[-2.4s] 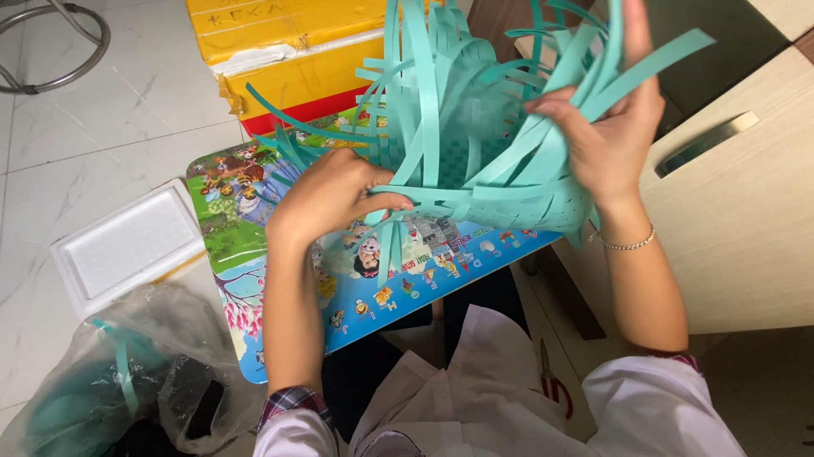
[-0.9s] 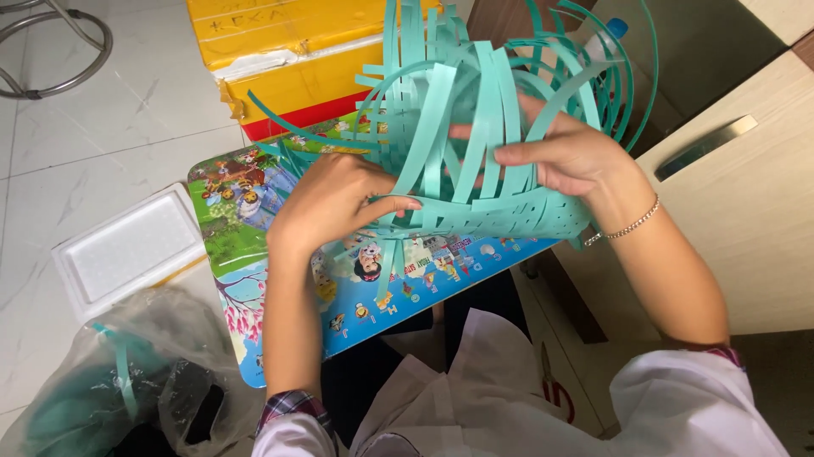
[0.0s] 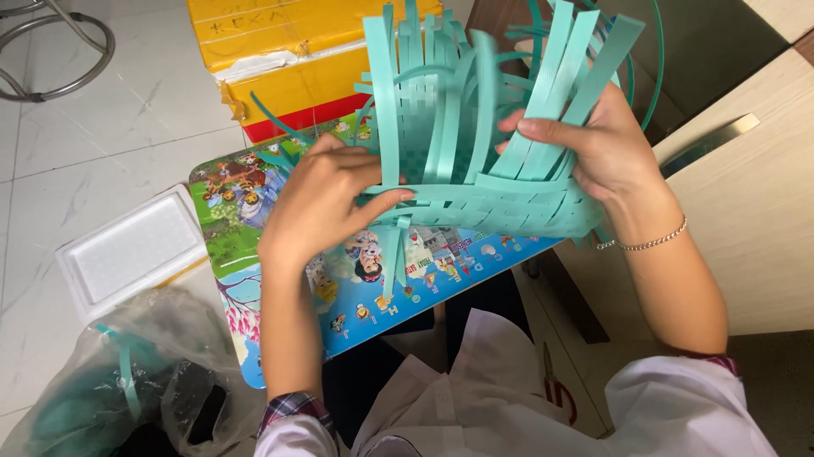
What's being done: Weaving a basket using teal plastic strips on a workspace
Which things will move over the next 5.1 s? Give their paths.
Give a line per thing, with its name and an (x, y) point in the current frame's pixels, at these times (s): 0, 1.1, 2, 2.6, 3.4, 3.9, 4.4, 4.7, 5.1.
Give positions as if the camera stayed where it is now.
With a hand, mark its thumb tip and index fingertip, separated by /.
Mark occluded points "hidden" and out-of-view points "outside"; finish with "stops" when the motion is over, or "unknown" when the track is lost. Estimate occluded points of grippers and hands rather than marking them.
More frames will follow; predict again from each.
teal woven plastic basket: (481, 152) (490, 149) (496, 162) (499, 171) (502, 171) (502, 171) (530, 170) (517, 161) (502, 154)
left hand: (410, 196)/(363, 201) (417, 189)/(408, 188) (434, 188)/(431, 186) (415, 183)/(419, 182) (418, 166)/(422, 116) (459, 195)/(455, 189) (498, 197)/(481, 168) (482, 202)/(479, 189) (463, 190)/(464, 178)
right hand: (519, 128)/(521, 71) (582, 100)/(619, 19) (496, 150)/(493, 123) (494, 188)/(512, 193) (486, 185)/(501, 181) (527, 230)/(537, 215) (532, 211)/(532, 200) (523, 189)/(519, 172) (514, 152)/(519, 151)

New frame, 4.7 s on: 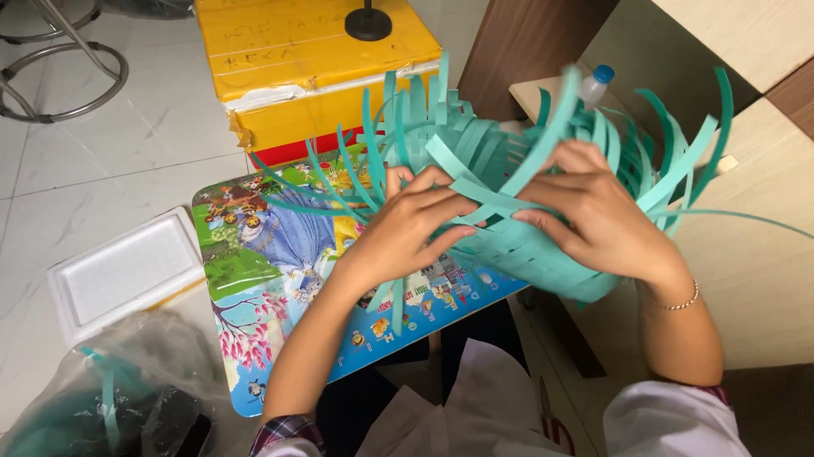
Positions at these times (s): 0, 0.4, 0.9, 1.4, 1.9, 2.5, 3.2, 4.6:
teal woven plastic basket: (509, 193) (495, 186) (499, 202) (514, 207) (502, 203) (501, 201) (490, 207) (504, 200)
left hand: (476, 230)/(473, 217) (459, 217)/(459, 206) (448, 210)/(438, 206) (452, 219)/(451, 213) (437, 210)/(429, 205) (435, 228)/(420, 222) (419, 234)/(398, 238) (459, 222)/(431, 158)
right hand: (514, 218)/(511, 203) (506, 184)/(510, 184) (485, 270)/(507, 257) (503, 274)/(498, 266) (486, 288)/(473, 284) (484, 296)/(476, 282) (499, 263)/(503, 252) (512, 267)/(522, 244)

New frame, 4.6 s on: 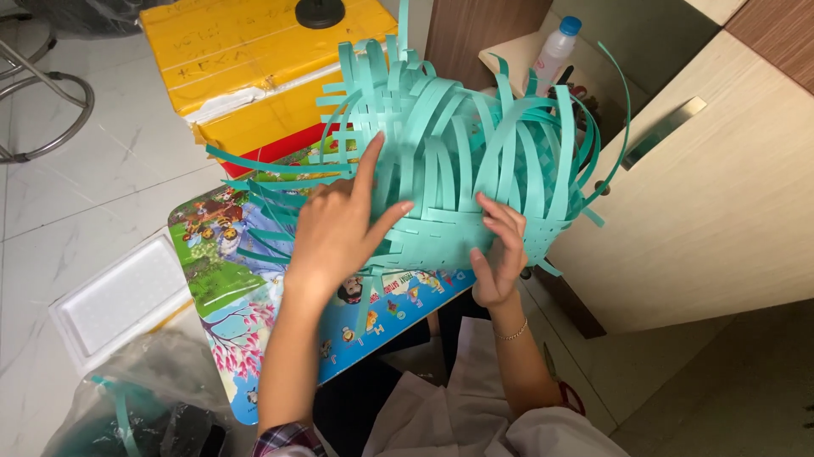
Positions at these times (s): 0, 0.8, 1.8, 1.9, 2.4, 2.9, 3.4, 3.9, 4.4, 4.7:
teal woven plastic basket: (455, 178) (453, 176) (455, 174) (455, 175) (453, 173) (466, 164) (444, 161) (441, 166) stops
left hand: (411, 207)/(373, 145) (437, 223)/(416, 138) (441, 216)/(443, 132) (441, 217)/(441, 132) (434, 217)/(427, 126) (426, 197)/(416, 109) (368, 182)/(347, 86) (344, 171)/(331, 107) (296, 195)/(285, 159) (323, 219)/(325, 172)
right hand: (475, 245)/(481, 220) (470, 229)/(439, 220) (452, 218)/(453, 209) (448, 217)/(453, 208) (449, 222)/(458, 225) (542, 259)/(564, 255) (494, 240)/(551, 198) (514, 232)/(561, 210) (525, 230)/(559, 216) (538, 222)/(572, 213)

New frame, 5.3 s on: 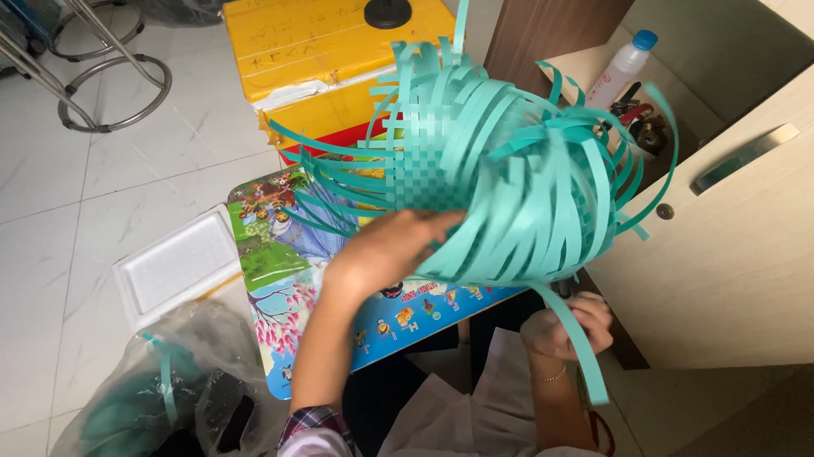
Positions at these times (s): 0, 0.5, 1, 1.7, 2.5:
left hand: (421, 257)/(460, 219) (410, 205)/(431, 181) (384, 216)/(407, 215) (373, 228)/(379, 220) (365, 247)/(396, 190)
right hand: (569, 319)/(573, 316) (413, 301)/(410, 280) (461, 242)/(446, 240) (454, 253)/(441, 245) (618, 257)/(611, 223)

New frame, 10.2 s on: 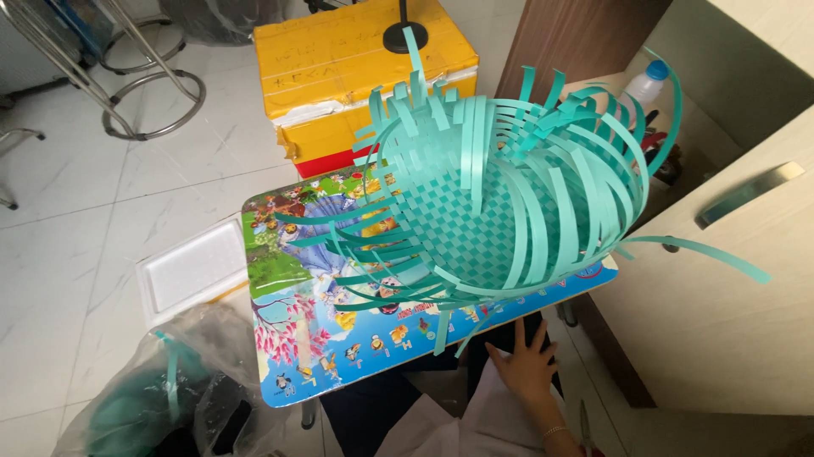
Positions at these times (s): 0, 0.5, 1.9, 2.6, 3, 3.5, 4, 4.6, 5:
teal woven plastic basket: (504, 201) (504, 201) (504, 201) (497, 197) (501, 199) (554, 189) (531, 186) (536, 184) (527, 189)
right hand: (488, 345)/(521, 316) (486, 339)/(516, 310) (455, 352)/(455, 330) (576, 314)/(578, 293) (624, 290)/(584, 249) (656, 292)/(631, 255) (657, 350)/(657, 335) (393, 416)/(386, 417) (415, 397)/(404, 404)

